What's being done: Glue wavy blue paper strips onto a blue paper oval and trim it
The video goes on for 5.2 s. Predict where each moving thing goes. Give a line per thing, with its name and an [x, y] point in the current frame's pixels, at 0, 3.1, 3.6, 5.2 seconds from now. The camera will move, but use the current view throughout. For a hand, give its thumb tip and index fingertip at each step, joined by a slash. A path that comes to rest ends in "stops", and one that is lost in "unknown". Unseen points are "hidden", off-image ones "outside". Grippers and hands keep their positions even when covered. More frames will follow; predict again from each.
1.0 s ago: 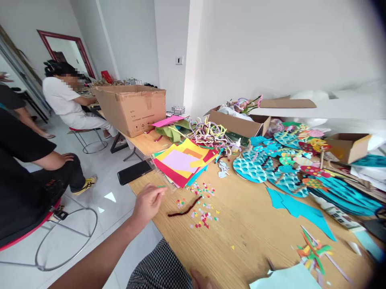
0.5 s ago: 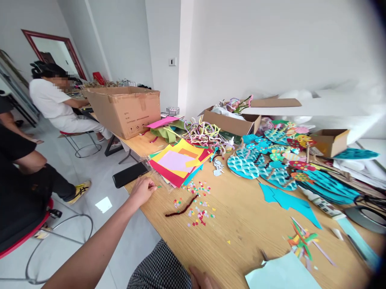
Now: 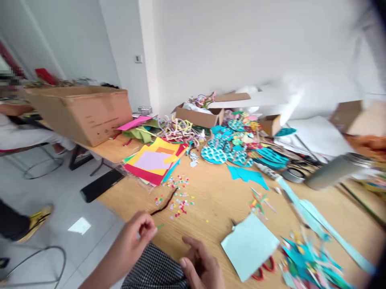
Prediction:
light blue paper sheet: [250, 246] [239, 225] hidden [139, 155]
left hand: [153, 222]/[150, 231] [161, 217]/[160, 197] unknown
right hand: [176, 258]/[179, 242] [276, 240]/[268, 242] unknown

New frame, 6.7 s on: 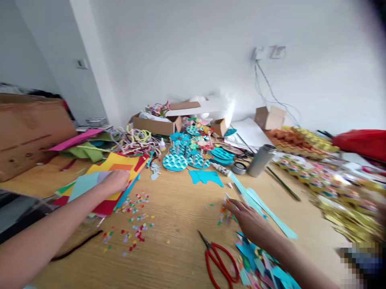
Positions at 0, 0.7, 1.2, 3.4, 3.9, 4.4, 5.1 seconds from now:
small yellow paper rectangle: hidden hidden [154, 180] [189, 211] [190, 211] [189, 212] [191, 217]
left hand: [131, 179]/[127, 183] [136, 181]/[135, 175] [147, 184]/[154, 176] [185, 224]/[189, 221] [192, 230]/[187, 221] [190, 233]/[185, 224] [194, 242]/[189, 236]

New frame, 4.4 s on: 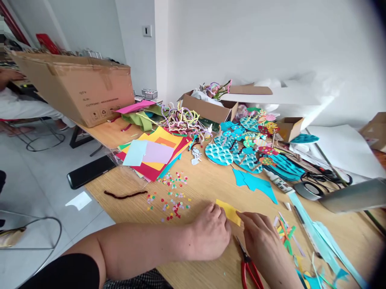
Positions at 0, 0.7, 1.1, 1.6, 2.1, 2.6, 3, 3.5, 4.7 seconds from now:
small yellow paper rectangle: [229, 212] [231, 218] [233, 217] [236, 226] [237, 223] [225, 193] [221, 188] [231, 206] [232, 204]
red-handled scissors: [248, 265] [248, 265] [248, 265] [248, 265] [248, 265] [255, 276] [272, 213] [252, 216] [264, 218]
left hand: [229, 236]/[223, 222] [234, 247]/[227, 238] [229, 217]/[233, 220] [241, 235]/[234, 233] [238, 232]/[234, 230] [232, 203]/[221, 203] [225, 196]/[218, 196] [222, 205]/[226, 207] [227, 208]/[219, 211]
right hand: [246, 224]/[235, 214] [244, 216]/[242, 217] [247, 221]/[243, 220] [255, 221]/[251, 214] [263, 223]/[258, 217] [257, 274]/[261, 287] [265, 205]/[255, 208] [251, 209]/[235, 216] [244, 210]/[247, 208]

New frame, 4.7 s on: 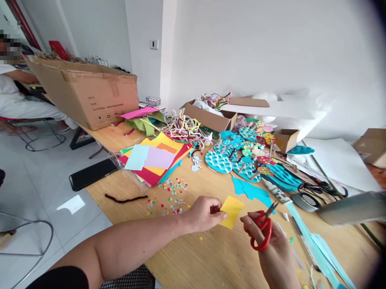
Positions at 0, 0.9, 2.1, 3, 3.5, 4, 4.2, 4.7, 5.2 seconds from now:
small yellow paper rectangle: [231, 212] [240, 247] [240, 247] [241, 243] [242, 242] [244, 235] [269, 249] [244, 209] hidden
red-handled scissors: [262, 225] [252, 256] [220, 270] stops
left hand: [227, 216]/[219, 219] [145, 214]/[155, 211] [155, 222]/[168, 212] [154, 224]/[169, 216] [150, 223]/[167, 213] [152, 223]/[165, 213] [159, 219]/[170, 212] [147, 191]/[156, 182] [140, 170]/[144, 165]
right hand: [243, 218]/[245, 216] [244, 252]/[246, 254] [201, 225]/[184, 213] [209, 217]/[198, 212] [242, 244]/[241, 231] [254, 250]/[247, 257] [282, 258]/[275, 265] [257, 220]/[255, 227] unknown

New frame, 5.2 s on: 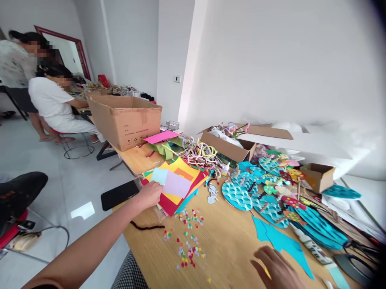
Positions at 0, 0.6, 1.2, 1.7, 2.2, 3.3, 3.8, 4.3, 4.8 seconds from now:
light blue paper sheet: [159, 177] [160, 173] [162, 165] [157, 178] stops
small yellow paper rectangle: hidden hidden hidden outside [304, 287] [294, 275] [277, 270] [265, 265] [264, 270]
lavender paper sheet: [177, 185] [172, 185] [197, 187] [226, 253] [253, 253] [239, 258] [246, 264] [248, 269] [248, 269]
left hand: [159, 196]/[163, 191] [155, 178]/[159, 174] [152, 168]/[157, 162] [205, 261]/[217, 223] [237, 244]/[253, 245] [233, 272]/[249, 275] outside/[257, 280] [256, 265]/[248, 248] [256, 273]/[252, 254]

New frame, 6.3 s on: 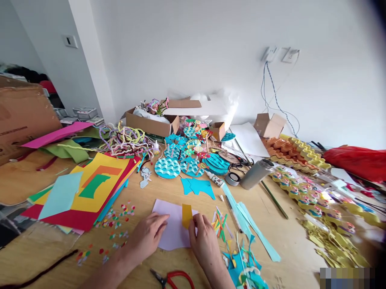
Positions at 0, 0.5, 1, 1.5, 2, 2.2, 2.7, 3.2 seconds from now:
small yellow paper rectangle: [187, 216] [187, 215] [188, 213] [194, 214] [191, 216] [188, 218] [173, 233] [194, 221]
left hand: [162, 223]/[171, 217] [163, 223]/[171, 219] [162, 224]/[170, 220] [162, 224]/[170, 219] [163, 224]/[170, 218] [163, 225]/[172, 216] [170, 232]/[166, 236] [158, 217]/[163, 211]
right hand: [194, 220]/[191, 225] [194, 220]/[191, 225] [194, 220]/[192, 223] [200, 221]/[197, 223] [197, 224]/[194, 226] [194, 226]/[192, 228] [179, 234]/[179, 241] [199, 220]/[201, 228]

